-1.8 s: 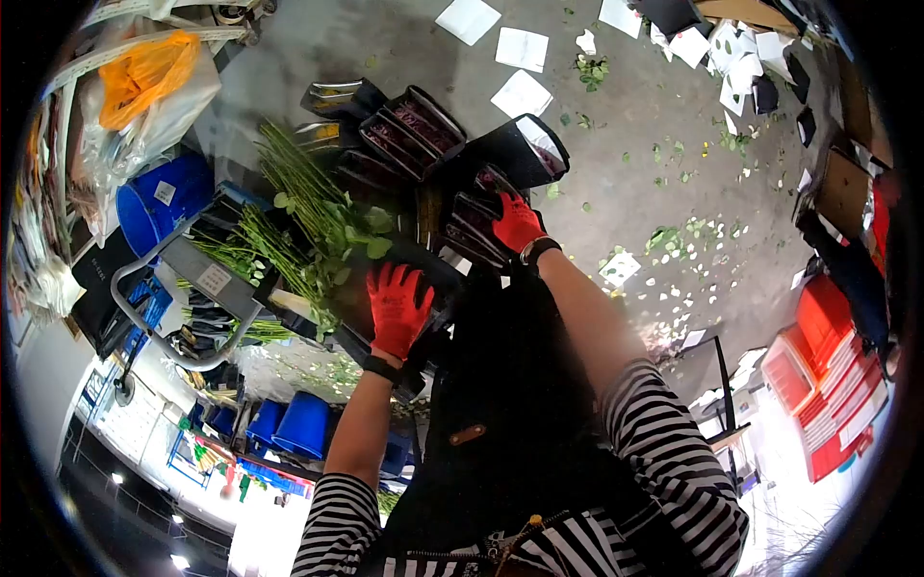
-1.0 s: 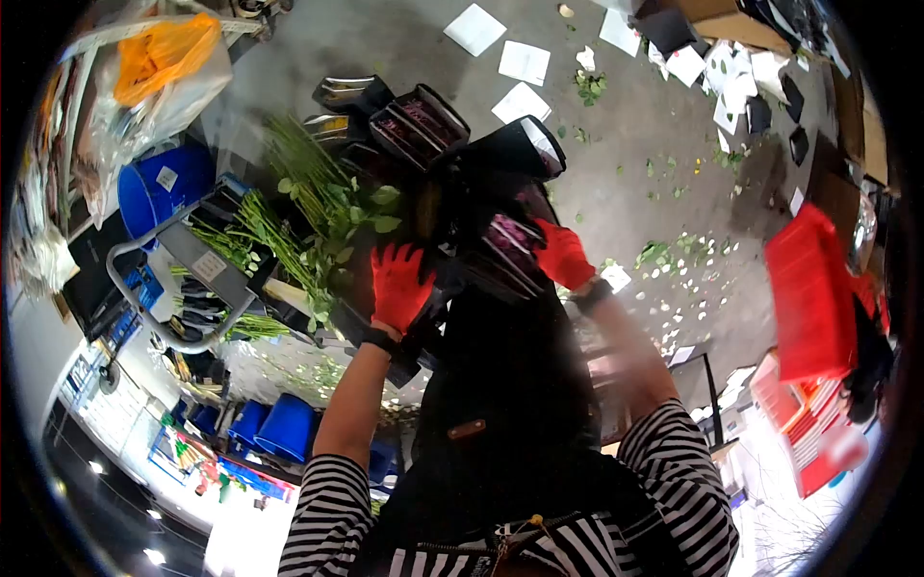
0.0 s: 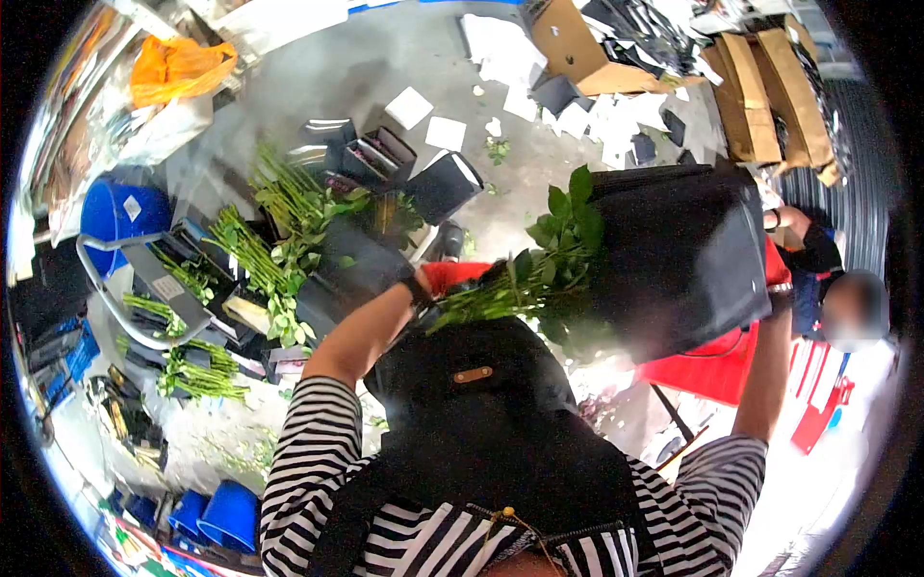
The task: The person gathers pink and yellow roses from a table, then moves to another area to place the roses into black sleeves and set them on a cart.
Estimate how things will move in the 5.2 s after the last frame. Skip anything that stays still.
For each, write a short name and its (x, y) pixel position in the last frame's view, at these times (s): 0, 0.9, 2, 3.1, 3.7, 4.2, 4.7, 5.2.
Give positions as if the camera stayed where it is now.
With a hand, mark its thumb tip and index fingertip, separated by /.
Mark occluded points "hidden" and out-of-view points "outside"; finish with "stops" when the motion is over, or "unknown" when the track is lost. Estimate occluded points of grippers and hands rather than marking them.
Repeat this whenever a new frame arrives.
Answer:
bunch of pink roses: (549, 267) (623, 192) (633, 43) outside outside (693, 5) stops
black corrugated sleeve: (679, 260) (700, 172) (681, 24) (716, 11) (744, 10) (744, 10) (744, 10) hidden
black corrugated inner sheet: hidden hidden hidden outside outside outside outside (701, 9)
left hand: (492, 282)/(513, 269) (597, 255)/(592, 213) (633, 71)/(623, 60) (691, 22)/(678, 6) (681, 22)/(670, 9) (703, 25)/(692, 7) (697, 31)/(686, 14) (696, 22)/(688, 6)
right hand: (735, 247)/(733, 218) (753, 182)/(739, 169) (690, 43)/(686, 46) (734, 18)/(728, 26) (718, 14)/(714, 13) (715, 2)/outside outside (733, 17)/(728, 20)

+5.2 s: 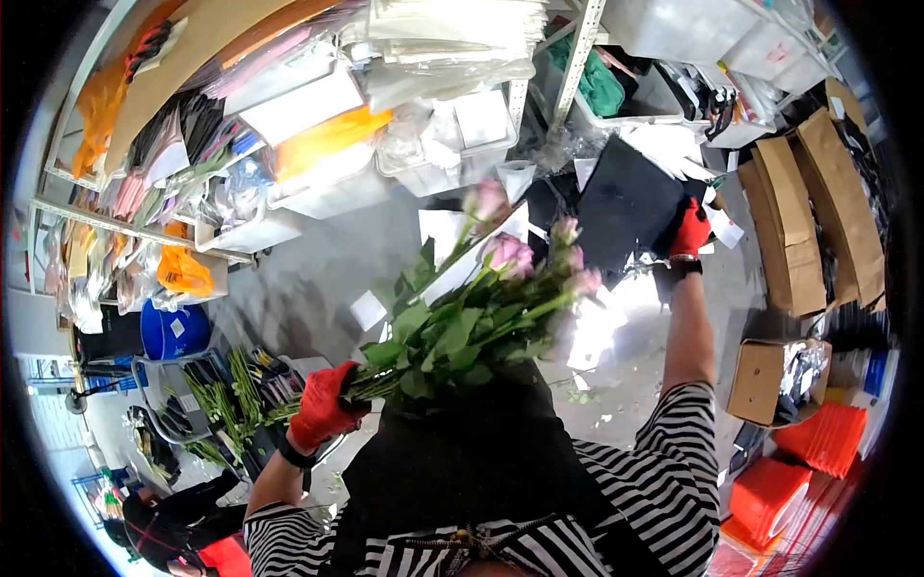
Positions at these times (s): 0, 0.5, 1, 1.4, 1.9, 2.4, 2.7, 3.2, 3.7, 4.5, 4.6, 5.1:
bunch of pink roses: (462, 325) (490, 327) (377, 361) (366, 502) outside outside outside outside outside outside stops
black corrugated inner sheet: (628, 202) (651, 218) hidden hidden hidden hidden hidden hidden hidden hidden hidden hidden
left hand: (371, 403)/(368, 375) (403, 392)/(399, 363) (375, 465)/(366, 435) (408, 543)/(413, 540) outside outside outside outside outside outside outside outside
right hand: (690, 196)/(684, 203) (574, 242)/(566, 208) (586, 276)/(586, 288) (452, 343)/(456, 339) (401, 449)/(405, 445) (374, 524)/(378, 520) (378, 560)/(380, 556) outside outside outside outside (453, 551)/(460, 541)

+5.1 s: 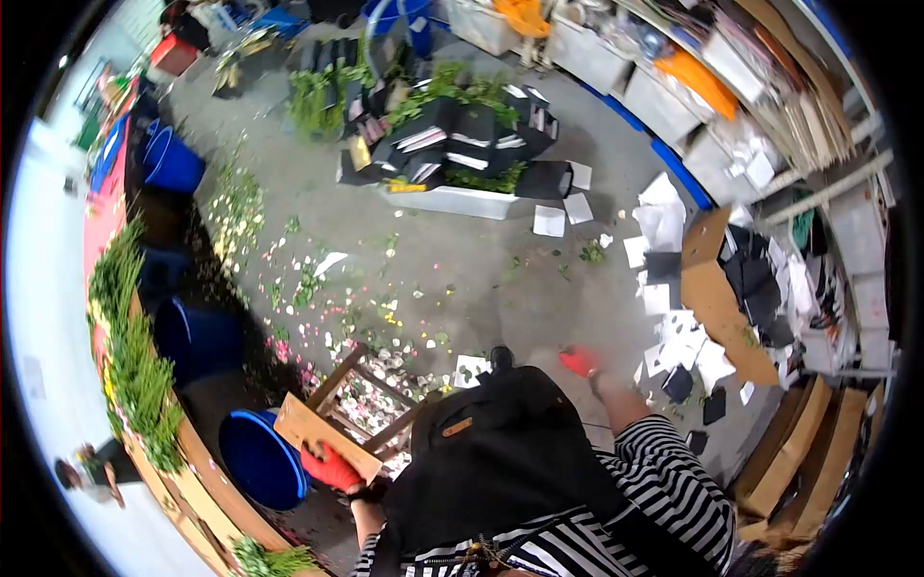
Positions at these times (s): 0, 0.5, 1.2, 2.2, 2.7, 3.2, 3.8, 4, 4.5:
bunch of pink roses: hidden (538, 122) (538, 122) (543, 128) (560, 125) (552, 113) (539, 112) (535, 119) (536, 120)
black corrugated sleeve: hidden (538, 125) (538, 125) (543, 132) (560, 129) (553, 117) (543, 115) (540, 123) (540, 124)
long-stemmed roses in a black sleeve: hidden (478, 113) (478, 113) (480, 112) (502, 103) (498, 103) (498, 106) stops
left hand: (324, 446)/(306, 445) (437, 263)/(429, 250) (529, 110)/(525, 103) (520, 119)/(512, 120) (548, 119)/(540, 113) (541, 114)/(534, 114) (546, 122)/(536, 121) (541, 113)/(529, 103) (517, 110)/(489, 98)
right hand: (560, 355)/(567, 354) (586, 341)/(584, 350) (577, 154)/(580, 159) (546, 128)/(552, 131) (560, 125)/(566, 127) (547, 109)/(553, 117) (533, 111)/(542, 113) (531, 119)/(542, 120) (528, 117)/(534, 120)

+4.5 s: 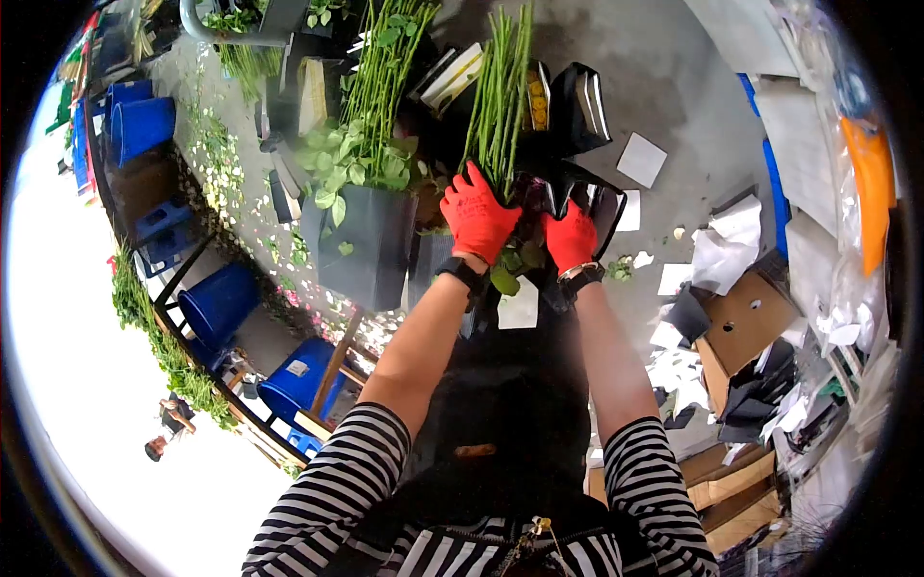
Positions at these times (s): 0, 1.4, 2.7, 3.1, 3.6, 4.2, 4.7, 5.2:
bunch of pink roses: (566, 209) (575, 201) (580, 312) (607, 321) (660, 329) (633, 349) (628, 344) (706, 394)
black corrugated sleeve: (575, 209) (588, 210) (654, 403) (628, 428) (673, 427) (676, 408) (671, 404) (707, 454)
long-stemmed roses in a black sleeve: (479, 195) (333, 174) (463, 197) (491, 190) stops
left hand: (520, 211)/(465, 165) (280, 129)/(308, 121) (525, 200)/(471, 143) (702, 322)/(726, 282) (674, 305)/(658, 306) (616, 343)/(630, 327) (598, 323)/(624, 307) (702, 378)/(726, 365)
right hand: (547, 212)/(561, 205) (608, 213)/(617, 205) (679, 445)/(686, 431) (638, 475)/(658, 457) (642, 493)/(667, 477) (687, 426)/(691, 416) (674, 434)/(674, 424) (715, 489)/(719, 475)

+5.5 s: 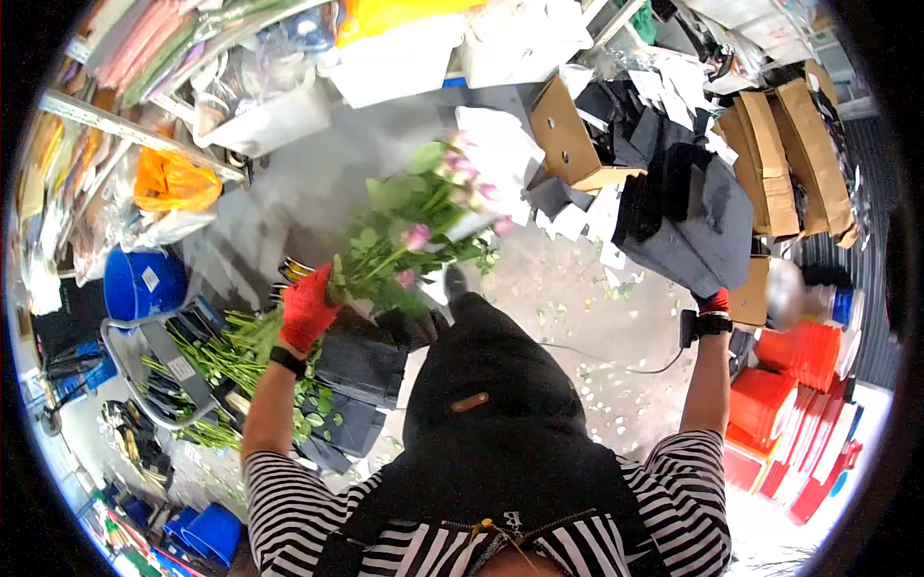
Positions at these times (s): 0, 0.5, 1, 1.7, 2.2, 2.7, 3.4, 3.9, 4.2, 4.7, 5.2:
bunch of pink roses: (401, 238) (400, 195) (572, 109) (667, 90) (675, 102) (680, 115) (700, 113) (685, 88) (593, 111) (452, 388) (345, 454)
black corrugated sleeve: (686, 219) (673, 208) (664, 106) (664, 106) hidden hidden hidden hidden hidden hidden hidden
white paper liner: (474, 202) (486, 116) (625, 51) (727, 78) (793, 74) (801, 81) (801, 81) hidden hidden hidden hidden
left hand: (344, 298)/(332, 266) (390, 301)/(370, 275) (565, 173)/(549, 149) (647, 113)/(647, 88) (651, 108)/(651, 88) (652, 108)/(654, 88) (669, 93)/(668, 72) (672, 117)/(659, 99) (606, 180)/(587, 168) (535, 411)/(517, 410) (426, 461)/(424, 455)
right hand: (714, 242)/(704, 224) (695, 239)/(684, 227) (679, 129)/(676, 129) (741, 110)/(743, 112) (755, 95)/(752, 94) (728, 89)/(729, 89) (767, 96)/(759, 81) (709, 121)/(706, 119) (661, 144)/(656, 144) (566, 193)/(563, 195) (357, 330)/(361, 333)

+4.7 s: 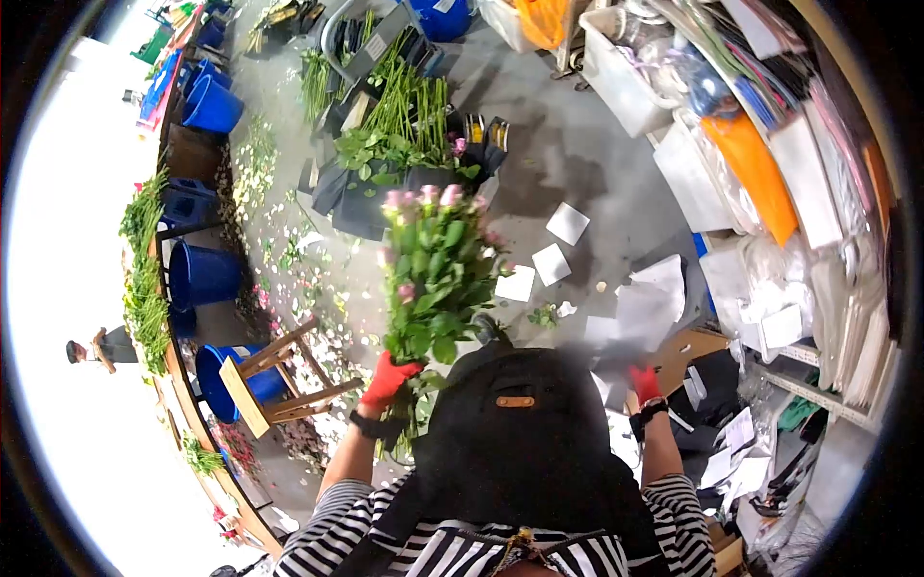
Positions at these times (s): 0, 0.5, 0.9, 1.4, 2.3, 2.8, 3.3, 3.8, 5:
bunch of pink roses: (433, 281) (342, 197) (359, 149) (352, 173) (345, 178) (339, 181) stops
few loose pink roses: (459, 147) (459, 147) (459, 147) (459, 147) (463, 168) (463, 173) (457, 149) (445, 151) (457, 154)
left hand: (422, 365)/(419, 349) (351, 272)/(356, 270) (370, 200)/(375, 200) (363, 216)/(370, 216) (361, 217)/(367, 220) (359, 222)/(363, 227) stops
right hand: (632, 362)/(628, 361) (463, 193)/(460, 198) (412, 181)/(430, 174) (447, 190)/(447, 187) (443, 191)/(449, 190) (446, 198)/(449, 195) (433, 170)/(446, 171) (439, 176)/(448, 166) (449, 168)/(445, 170)

